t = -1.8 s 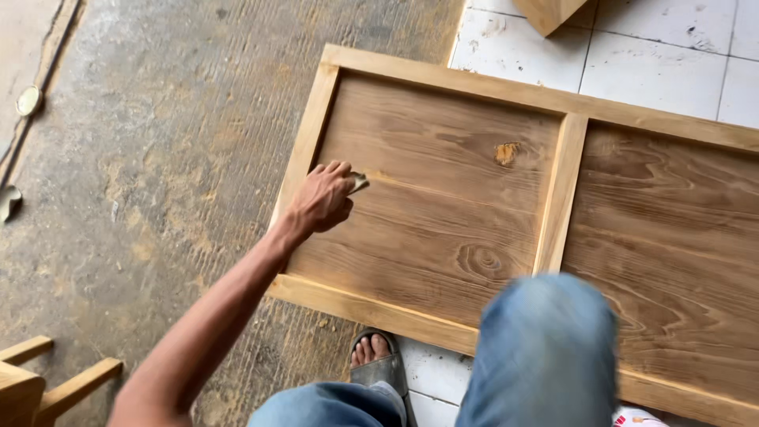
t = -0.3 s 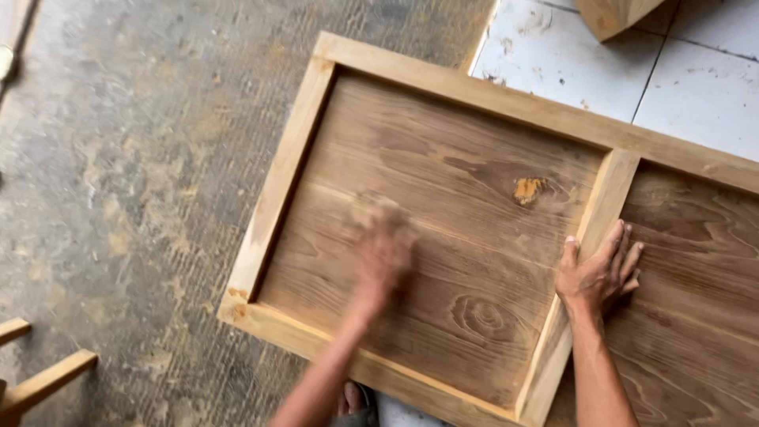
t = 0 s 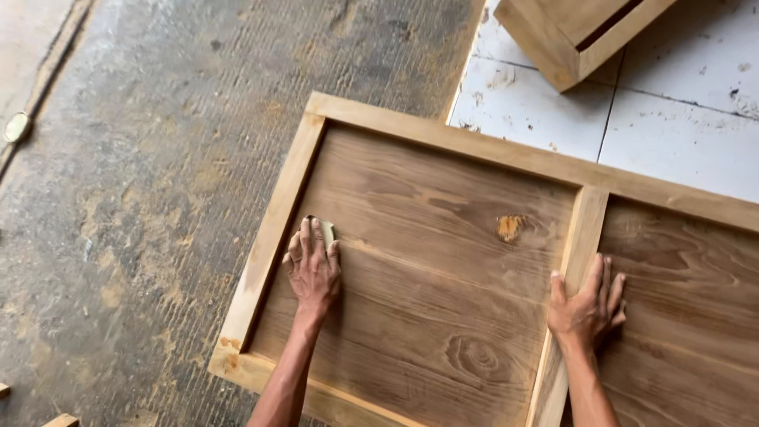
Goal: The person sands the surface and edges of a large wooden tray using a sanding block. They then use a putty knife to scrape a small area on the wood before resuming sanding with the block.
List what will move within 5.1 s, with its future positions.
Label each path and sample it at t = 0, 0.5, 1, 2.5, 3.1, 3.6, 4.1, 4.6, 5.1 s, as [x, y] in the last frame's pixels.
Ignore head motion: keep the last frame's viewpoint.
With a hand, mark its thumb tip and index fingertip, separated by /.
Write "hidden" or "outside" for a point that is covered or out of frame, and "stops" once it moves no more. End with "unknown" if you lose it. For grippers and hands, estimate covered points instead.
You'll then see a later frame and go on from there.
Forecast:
folded sandpaper pad: [320, 236] [346, 253] [396, 276] [313, 259] [385, 276] [436, 296] [412, 299] [352, 265] [361, 277]
left hand: [347, 250]/[331, 227] [392, 273]/[365, 244] [419, 287]/[389, 256] [357, 266]/[331, 241] [425, 302]/[401, 264] [450, 301]/[430, 273] [415, 297]/[421, 283] [376, 275]/[366, 252] [391, 277]/[363, 253]

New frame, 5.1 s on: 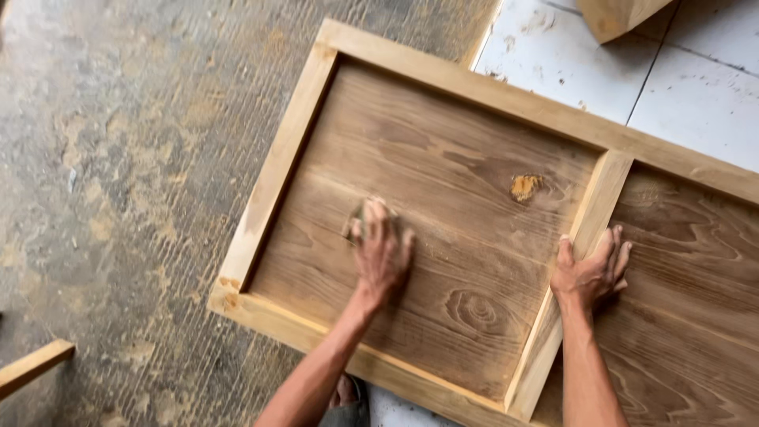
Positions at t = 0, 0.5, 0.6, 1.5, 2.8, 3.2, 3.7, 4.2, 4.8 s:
folded sandpaper pad: [370, 222] [495, 258] [440, 222] [440, 172] [351, 229] [386, 274] [436, 278] [438, 291] [455, 279]
left hand: [401, 225]/[374, 198] [509, 283]/[505, 239] [457, 252]/[456, 221] [462, 188]/[451, 166] [385, 251]/[367, 217] [401, 297]/[395, 262] [442, 301]/[437, 265] [430, 297]/[440, 281] [459, 308]/[463, 274]
right hand: [564, 240]/[610, 227] [570, 239]/[609, 227] [569, 239]/[609, 227] [601, 236]/[612, 225] [602, 240]/[619, 228] [594, 243]/[612, 229] [595, 242]/[614, 227] [591, 249]/[609, 232] outside

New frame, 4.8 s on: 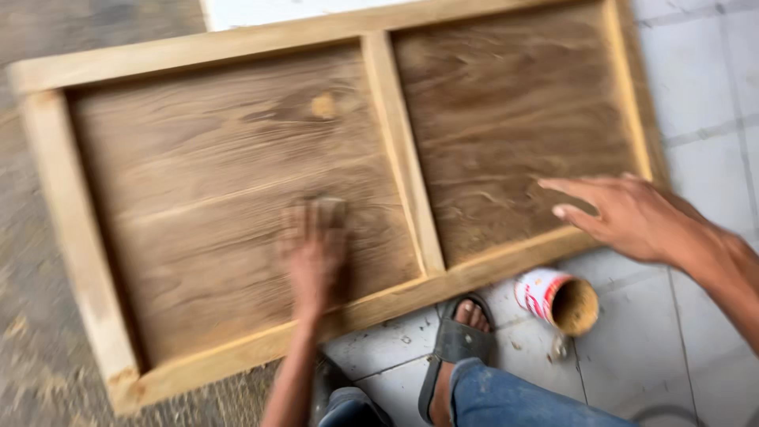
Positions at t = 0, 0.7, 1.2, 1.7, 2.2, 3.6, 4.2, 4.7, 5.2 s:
folded sandpaper pad: [318, 216] [268, 208] [375, 217] [283, 207] [281, 204] [280, 203] [271, 140] [345, 180] [371, 183]
metal putty knife: [560, 337] [584, 294] [600, 210] [353, 146] [335, 130] [342, 136] [409, 160] [508, 190] [496, 199]
left hand: [340, 236]/[320, 208] [294, 230]/[272, 205] [396, 247]/[391, 212] [314, 221]/[295, 194] [315, 221]/[296, 194] [314, 220]/[296, 193] [288, 157]/[282, 139] [343, 172]/[347, 183] [373, 213]/[377, 198]
right hand: [561, 213]/[543, 180] [555, 335]/[586, 325] [595, 239]/[598, 201] [358, 178]/[334, 136] [339, 168]/[325, 123] [337, 160]/[322, 126] [390, 189]/[402, 141] [494, 209]/[515, 179] [396, 186]/[390, 151]

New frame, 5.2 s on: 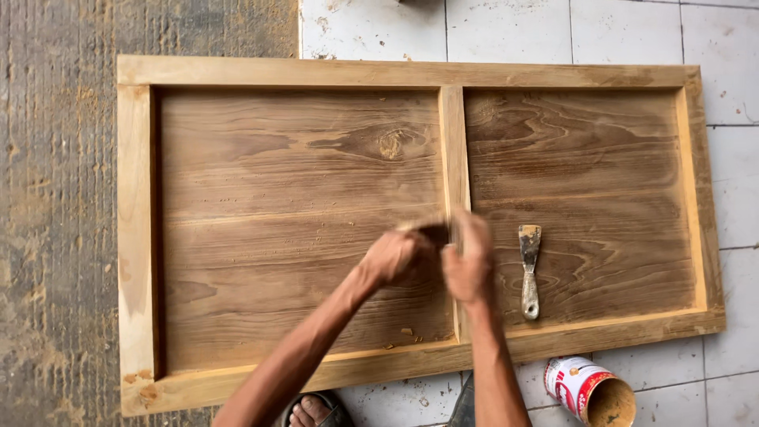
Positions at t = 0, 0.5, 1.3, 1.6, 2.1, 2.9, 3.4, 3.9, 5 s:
folded sandpaper pad: [425, 231] [383, 246] [300, 139] [373, 145] [345, 157] [318, 159] [332, 143] [319, 143] [408, 146]
left hand: [416, 259]/[423, 245] [310, 268]/[309, 242] [340, 152]/[315, 125] [390, 173]/[379, 139] [373, 186]/[362, 150] [359, 171]/[335, 145] [374, 164]/[351, 134] [360, 161]/[349, 144] [435, 173]/[422, 139]
right hand: [453, 242]/[455, 207] [400, 246]/[393, 226] [451, 136]/[469, 118] [453, 137]/[466, 118] [457, 136]/[467, 125] [451, 140]/[468, 125] [451, 139]/[469, 125] [451, 139]/[468, 126] [464, 149]/[471, 128]

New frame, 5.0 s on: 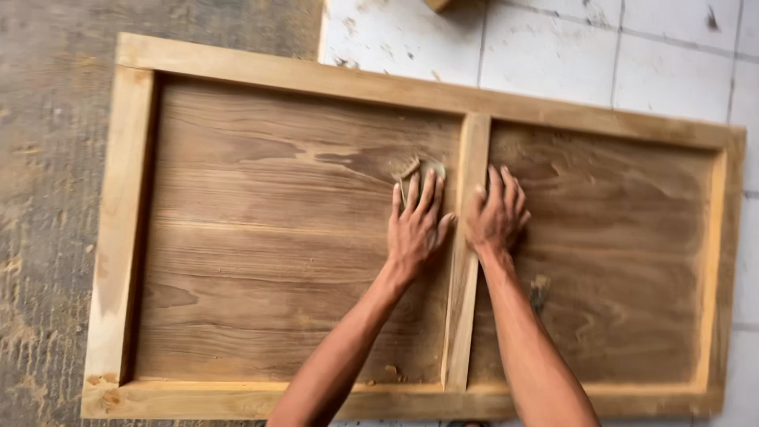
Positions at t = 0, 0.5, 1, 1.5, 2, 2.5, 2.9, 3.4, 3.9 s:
folded sandpaper pad: [420, 177] [328, 163] [275, 147] [303, 161] [417, 183] [348, 153] [332, 149] [409, 190] [386, 189]
left hand: [445, 210]/[436, 172] [327, 195]/[334, 177] [292, 188]/[311, 156] [351, 192]/[337, 159] [441, 211]/[431, 172] [387, 172]/[380, 144] [369, 175]/[372, 140] [423, 210]/[423, 175] [409, 216]/[404, 179]

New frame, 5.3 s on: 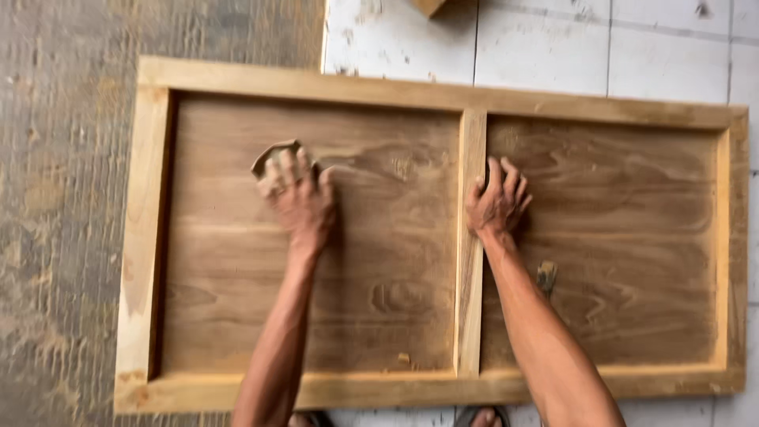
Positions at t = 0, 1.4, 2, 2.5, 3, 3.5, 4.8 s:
folded sandpaper pad: [279, 163] [395, 192] [376, 222] [248, 290] [304, 308] [358, 322] [258, 308]
metal putty knife: [546, 281] [546, 281] [546, 281] [546, 281] [546, 281] [546, 281] [532, 324]
left hand: [337, 172]/[320, 166] [420, 214]/[411, 188] [400, 253]/[394, 231] [293, 306]/[280, 276] [334, 334]/[321, 307] [378, 348]/[378, 321] [278, 320]/[275, 300]
right hand: [478, 182]/[486, 162] [477, 184]/[486, 163] [476, 182]/[485, 165] [485, 192]/[494, 174] [518, 365]/[508, 335] [447, 347]/[475, 306] [533, 348]/[519, 329]

